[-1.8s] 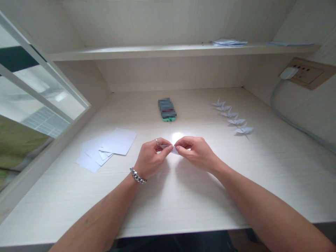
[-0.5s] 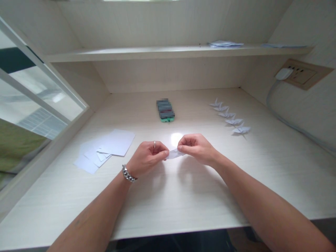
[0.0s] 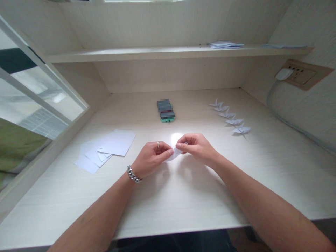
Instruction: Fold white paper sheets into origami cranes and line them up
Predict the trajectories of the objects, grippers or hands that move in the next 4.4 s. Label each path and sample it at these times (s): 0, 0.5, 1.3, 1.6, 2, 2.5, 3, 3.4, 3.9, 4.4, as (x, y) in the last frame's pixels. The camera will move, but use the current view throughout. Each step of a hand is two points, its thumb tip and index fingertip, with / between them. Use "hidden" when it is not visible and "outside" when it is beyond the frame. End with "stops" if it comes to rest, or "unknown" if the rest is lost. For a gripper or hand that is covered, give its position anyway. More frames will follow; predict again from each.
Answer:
partly folded white origami paper: (175, 153) (174, 142) stops
left hand: (175, 152)/(174, 155) (173, 145)/(172, 147) (171, 144)/(170, 144) (172, 144)/(171, 145) (171, 145)/(168, 145) (171, 145)/(169, 145) (171, 145)/(169, 144) (173, 145)/(171, 144) (170, 146)/(171, 145) (172, 146)/(173, 145)
right hand: (176, 146)/(176, 148) (174, 145)/(174, 147) (175, 144)/(175, 145) (173, 146)/(173, 145) stops

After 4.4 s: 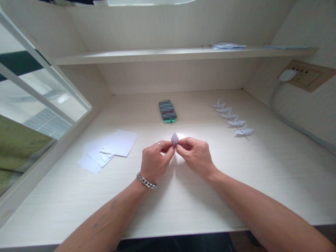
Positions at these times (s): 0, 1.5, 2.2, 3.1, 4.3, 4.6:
right hand: (177, 146)/(174, 145) (176, 141)/(175, 141) (176, 144)/(175, 141) (174, 144)/(173, 146) (171, 146)/(176, 155) (170, 151)/(173, 157)

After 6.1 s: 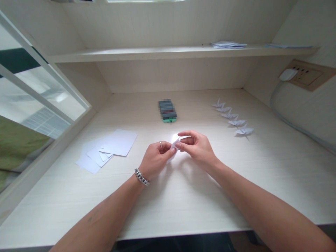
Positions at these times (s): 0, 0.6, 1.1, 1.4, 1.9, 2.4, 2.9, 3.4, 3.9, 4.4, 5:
left hand: (179, 149)/(175, 153) (181, 152)/(175, 156) (182, 152)/(177, 154) (181, 151)/(176, 155) (182, 155)/(178, 159) (182, 152)/(177, 157) (175, 144)/(168, 143) (177, 147)/(169, 139) (175, 145)/(167, 139) (176, 147)/(169, 138) (175, 145)/(169, 142)
right hand: (176, 145)/(178, 136) (178, 144)/(180, 137) (181, 139)/(180, 135) (176, 145)/(177, 135) (178, 143)/(178, 140) (175, 148)/(176, 143) (176, 146)/(176, 141) (172, 149)/(176, 155) (174, 147)/(177, 153) (175, 144)/(176, 147) (175, 146)/(178, 143)

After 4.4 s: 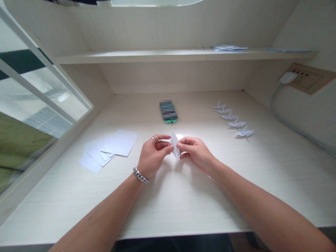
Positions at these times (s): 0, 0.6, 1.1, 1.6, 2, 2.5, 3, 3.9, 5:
left hand: (177, 147)/(169, 139) (176, 146)/(170, 142) (176, 148)/(171, 144) (177, 148)/(173, 144) (177, 148)/(175, 146) (176, 148)/(175, 148) (174, 147)/(174, 146) (177, 147)/(174, 146) (178, 151)/(168, 143)

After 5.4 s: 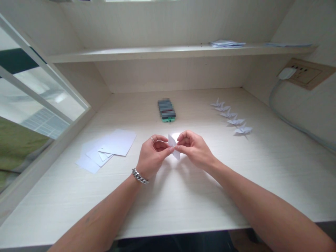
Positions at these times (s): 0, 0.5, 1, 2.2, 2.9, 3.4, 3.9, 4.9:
left hand: (177, 149)/(167, 142) (177, 148)/(166, 144) (177, 148)/(167, 144) (177, 148)/(178, 143) (176, 149)/(172, 147) (173, 150)/(173, 147) (173, 145)/(173, 140) (174, 144)/(174, 149)
right hand: (175, 148)/(178, 142) (175, 146)/(178, 141) (175, 145)/(180, 139) (175, 146)/(171, 136) (175, 148)/(173, 146) (176, 147)/(175, 146) (175, 146)/(176, 142) (173, 145)/(174, 149)

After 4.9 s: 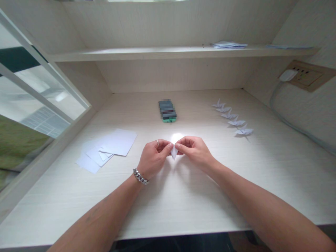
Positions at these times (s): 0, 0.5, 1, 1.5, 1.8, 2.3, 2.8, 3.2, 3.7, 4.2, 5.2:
partly folded white origami paper: (174, 151) (174, 151) (175, 153) (174, 149) (173, 148) (172, 146) (173, 149) (172, 151) (174, 140) stops
left hand: (175, 145)/(175, 150) (175, 144)/(174, 148) (173, 146)/(172, 150) (173, 144)/(172, 145) (172, 142)/(170, 145) (171, 142)/(171, 147) (173, 144)/(172, 147) (173, 145)/(172, 148) (175, 141)/(177, 149) (174, 142)/(172, 143) (173, 142)/(170, 141)
right hand: (174, 146)/(175, 150) (175, 146)/(176, 149) (176, 147)/(176, 150) (176, 144)/(176, 148) (175, 146)/(176, 151) (175, 146)/(176, 151) (175, 145)/(175, 149) (174, 147)/(174, 149) (181, 139)/(178, 138) (174, 145)/(172, 142) (175, 144)/(173, 142)

